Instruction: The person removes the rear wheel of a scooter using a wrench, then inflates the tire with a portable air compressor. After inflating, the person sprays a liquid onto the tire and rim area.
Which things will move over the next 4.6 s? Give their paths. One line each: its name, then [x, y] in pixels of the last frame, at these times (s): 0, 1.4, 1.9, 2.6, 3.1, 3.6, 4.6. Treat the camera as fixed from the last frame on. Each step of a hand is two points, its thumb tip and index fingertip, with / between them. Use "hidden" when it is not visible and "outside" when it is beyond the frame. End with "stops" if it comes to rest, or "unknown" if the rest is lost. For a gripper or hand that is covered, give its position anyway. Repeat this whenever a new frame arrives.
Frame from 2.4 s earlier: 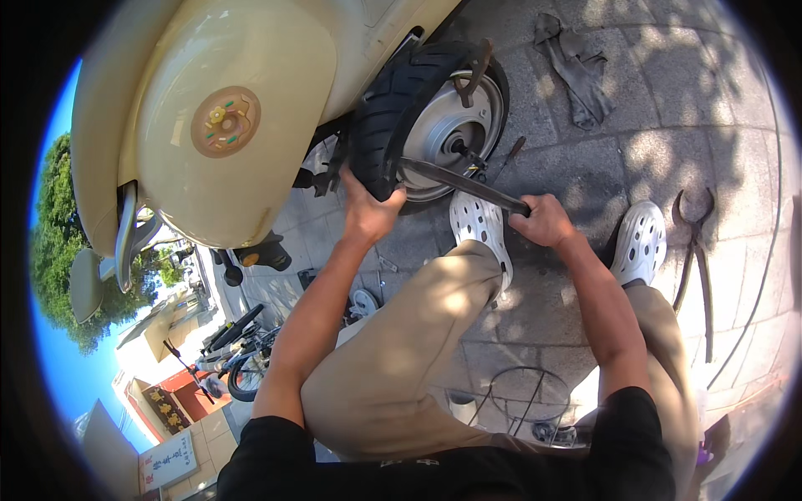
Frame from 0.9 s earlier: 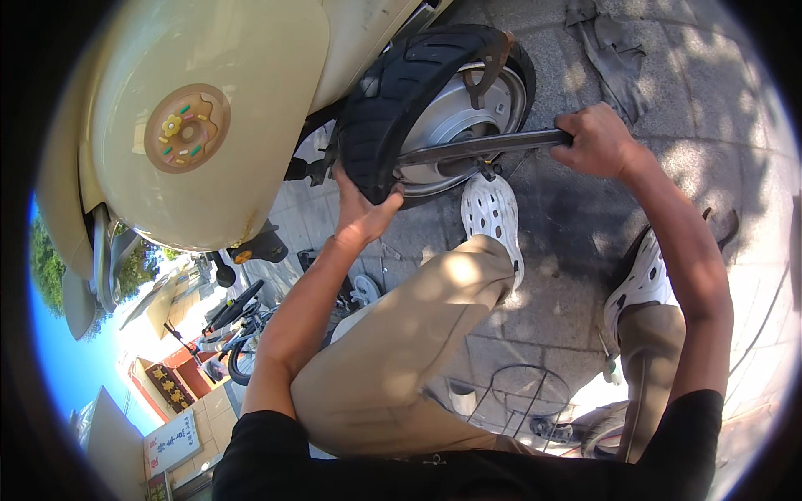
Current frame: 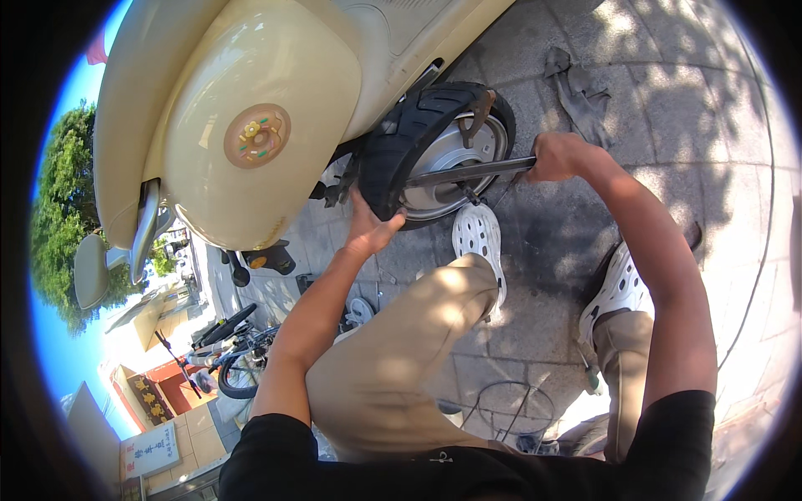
long flat metal tire lever: [474, 172] [476, 160] [472, 155] [483, 200] [479, 223] [576, 252] [584, 255]
right hand: [535, 175]/[545, 169] [538, 141]/[544, 133] [528, 130]/[533, 122] [533, 215]/[547, 211] [521, 260]/[535, 257] [601, 225]/[598, 214] [545, 268]/[560, 277]

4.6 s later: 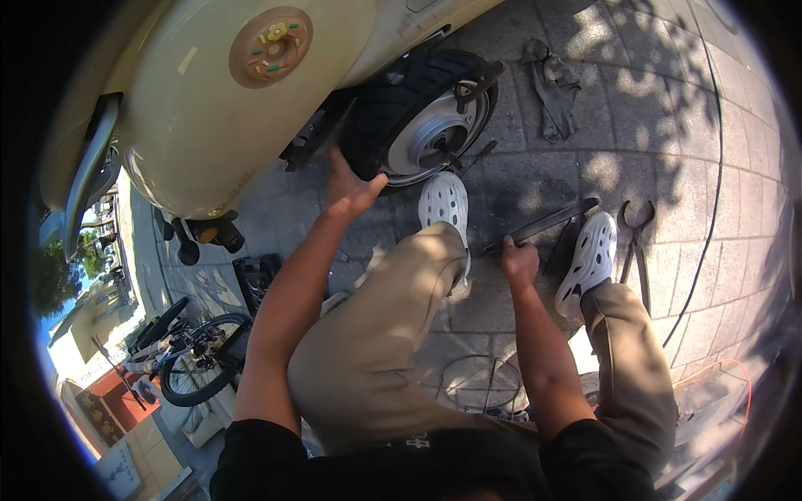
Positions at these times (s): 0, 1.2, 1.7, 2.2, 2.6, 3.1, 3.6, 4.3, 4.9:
long flat metal tire lever: [541, 225] [484, 192] [460, 141] [457, 129] [457, 133] [451, 133] [445, 129] [438, 186] [465, 195]
left hand: [382, 174]/[332, 138] [380, 175]/[336, 134] [377, 179]/[330, 138] [375, 182]/[331, 140] [377, 180]/[329, 136] [371, 175]/[322, 128] [368, 173]/[316, 128] [387, 171]/[340, 116] [403, 167]/[361, 131]
right hand: [505, 237]/[518, 247] [516, 235]/[530, 242] [512, 155]/[524, 150] [510, 132]/[523, 125] [517, 134]/[527, 124] [513, 129]/[519, 120] [495, 125]/[505, 119] [452, 226]/[464, 236] [487, 242]/[503, 272]

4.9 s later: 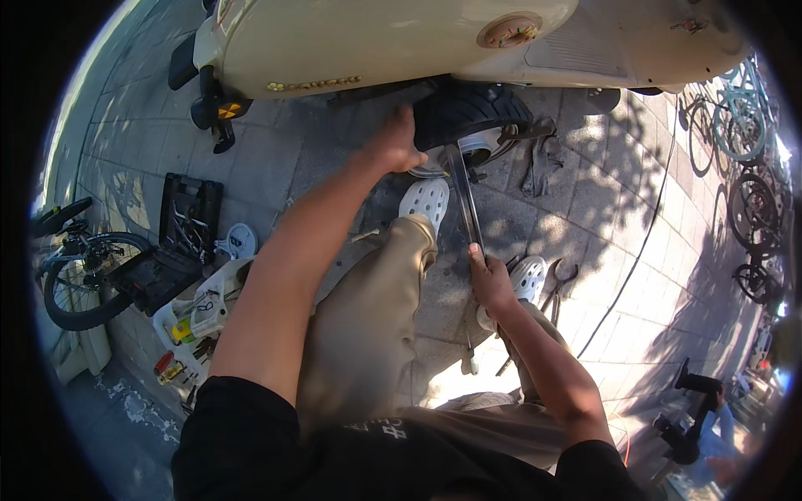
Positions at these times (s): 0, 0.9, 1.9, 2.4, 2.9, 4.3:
long flat metal tire lever: [466, 203] [472, 207] [464, 195] [418, 63] [528, 67] [555, 218]
scooter wheel with black tire and silver hub: [470, 125] [471, 130] [468, 125] [464, 126] [458, 131] [452, 134]
left hand: [424, 157]/[403, 108] [428, 154]/[411, 103] [428, 154]/[416, 101] [438, 151]/[422, 104] [411, 163]/[413, 114] [402, 149]/[399, 100]
right hand: [472, 246]/[470, 275] [477, 254]/[476, 275] [485, 263]/[497, 283] outside [585, 11]/[570, 24] [554, 209]/[556, 218]

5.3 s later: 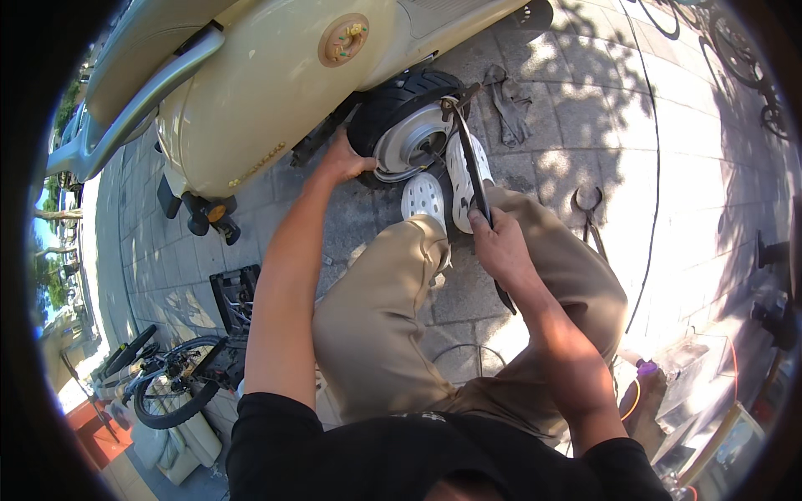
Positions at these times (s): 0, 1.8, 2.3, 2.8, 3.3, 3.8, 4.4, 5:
long flat metal tire lever: [479, 194] [437, 204] [441, 195] [430, 202] [484, 198] [575, 186] [530, 228] [497, 183]
scooter wheel with black tire and silver hub: [407, 128] [418, 126] [414, 124] [411, 123] [412, 127] [418, 138] [403, 135] [389, 141]
left hand: [374, 161]/[343, 121] [400, 140]/[363, 101] unknown
right hand: [473, 212]/[474, 224] [433, 203]/[436, 230] [432, 189]/[438, 217] [412, 185]/[415, 210] [464, 196]/[473, 213] [556, 180]/[552, 199] [526, 246]/[524, 262] [525, 236]/[535, 248]

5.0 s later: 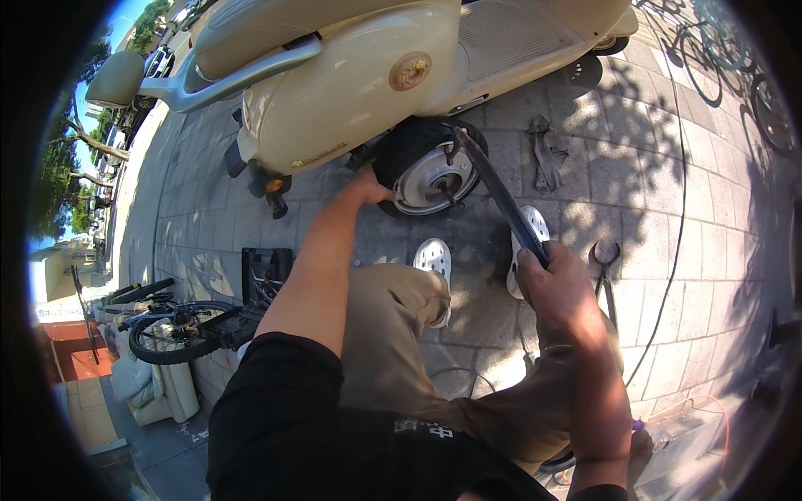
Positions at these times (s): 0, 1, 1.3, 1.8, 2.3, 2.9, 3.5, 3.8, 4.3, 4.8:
long flat metal tire lever: [508, 207] [488, 214] [456, 191] [437, 212] [414, 239] [394, 237] [383, 240] [380, 239] [419, 225] [412, 226]
scooter wheel with black tire and silver hub: [430, 168] [405, 186] [408, 187] [398, 183] stops
left hand: [399, 198]/[376, 157] [364, 208]/[350, 190] [367, 213]/[352, 183] [421, 207]/[416, 204] [414, 209]/[423, 207] [400, 219]/[407, 216] [392, 217]/[386, 227] [388, 221]/[384, 228] [429, 201]/[423, 204] [424, 206]/[417, 206]
right hand: [524, 253]/[534, 269] [509, 259]/[523, 270] [484, 247]/[490, 241] [459, 252]/[464, 262] [422, 264]/[422, 283] [399, 259]/[410, 275] [383, 266]/[400, 273] [380, 261]/[394, 272] [415, 246]/[415, 263] [413, 249]/[412, 266]

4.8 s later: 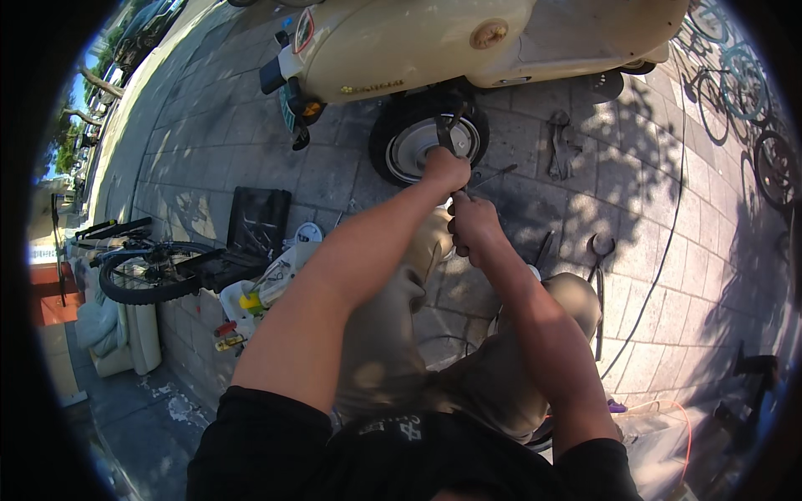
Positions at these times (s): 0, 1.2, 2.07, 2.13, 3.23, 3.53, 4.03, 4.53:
long flat metal tire lever: [452, 175] [480, 143] [503, 182] [497, 182] [517, 179] [519, 177] [502, 152] [499, 153]
scooter wheel with black tire and silver hub: [429, 138] [429, 140] [435, 138] [427, 139] [446, 142] stops
left hand: [464, 161]/[453, 161] [408, 136]/[390, 119] [406, 152]/[402, 129] [399, 158]/[394, 136] [446, 129]/[430, 100] [444, 118]/[425, 88] [447, 110]/[428, 85] [447, 109]/[428, 84]
right hand: [458, 194]/[453, 212] [495, 164]/[502, 189] [518, 210]/[532, 229] [516, 213]/[530, 231] [538, 210]/[550, 231] [538, 205]/[547, 231] [518, 174]/[516, 199] [512, 173]/[508, 194]

